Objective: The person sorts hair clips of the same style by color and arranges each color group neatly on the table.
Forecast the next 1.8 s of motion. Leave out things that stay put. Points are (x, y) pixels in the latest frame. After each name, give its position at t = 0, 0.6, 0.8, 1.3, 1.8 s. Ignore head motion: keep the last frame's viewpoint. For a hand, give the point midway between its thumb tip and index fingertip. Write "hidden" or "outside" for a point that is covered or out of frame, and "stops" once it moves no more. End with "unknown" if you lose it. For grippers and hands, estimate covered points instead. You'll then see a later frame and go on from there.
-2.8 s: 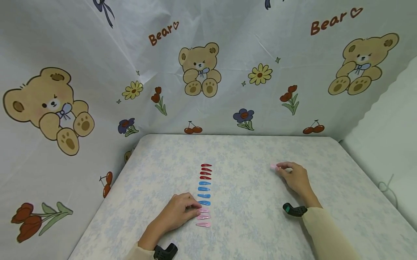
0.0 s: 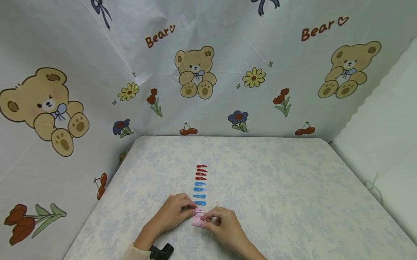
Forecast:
pink hair clip: (199, 220) (196, 229) stops
right hand: (202, 223) (201, 232) stops

